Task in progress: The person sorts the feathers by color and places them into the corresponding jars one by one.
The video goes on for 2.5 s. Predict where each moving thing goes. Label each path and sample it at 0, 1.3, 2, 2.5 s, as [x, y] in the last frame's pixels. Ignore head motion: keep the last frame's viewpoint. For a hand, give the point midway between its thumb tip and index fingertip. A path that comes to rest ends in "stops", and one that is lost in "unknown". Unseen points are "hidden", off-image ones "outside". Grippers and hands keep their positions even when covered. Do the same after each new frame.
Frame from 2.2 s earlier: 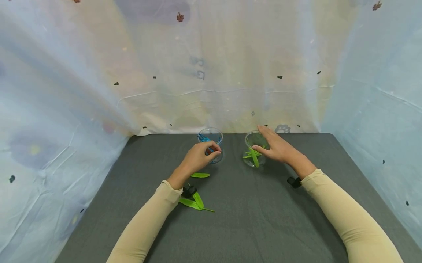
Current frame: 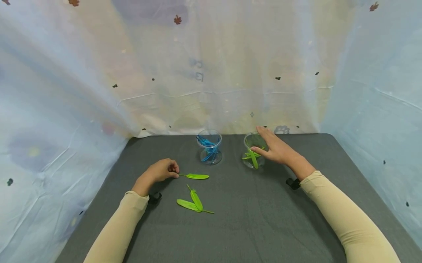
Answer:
green feather: [196, 176] [198, 172] [197, 169] [202, 166]
left hand: [175, 176] [176, 169] [179, 160] [183, 155]

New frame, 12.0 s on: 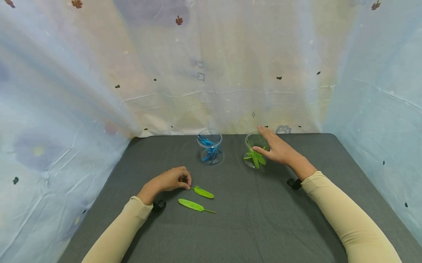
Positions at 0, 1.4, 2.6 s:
green feather: [204, 193] [204, 182] [210, 165]
left hand: [186, 189] [188, 174] [195, 155]

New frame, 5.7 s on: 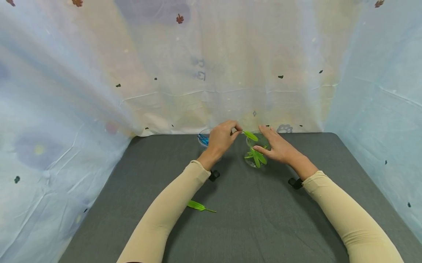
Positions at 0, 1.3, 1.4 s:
green feather: [251, 136] [256, 152] [256, 152]
left hand: [239, 132] [246, 138] [247, 138]

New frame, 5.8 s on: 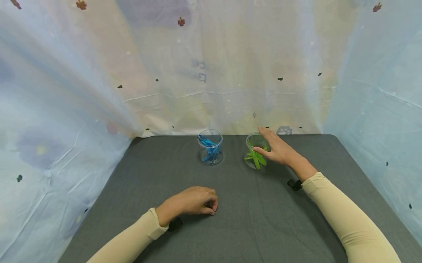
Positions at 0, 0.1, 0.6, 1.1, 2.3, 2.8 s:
green feather: hidden hidden [208, 196] [209, 183] [220, 158] [227, 143]
left hand: [211, 214] [212, 214] [216, 203] [219, 189] [216, 150] [218, 136]

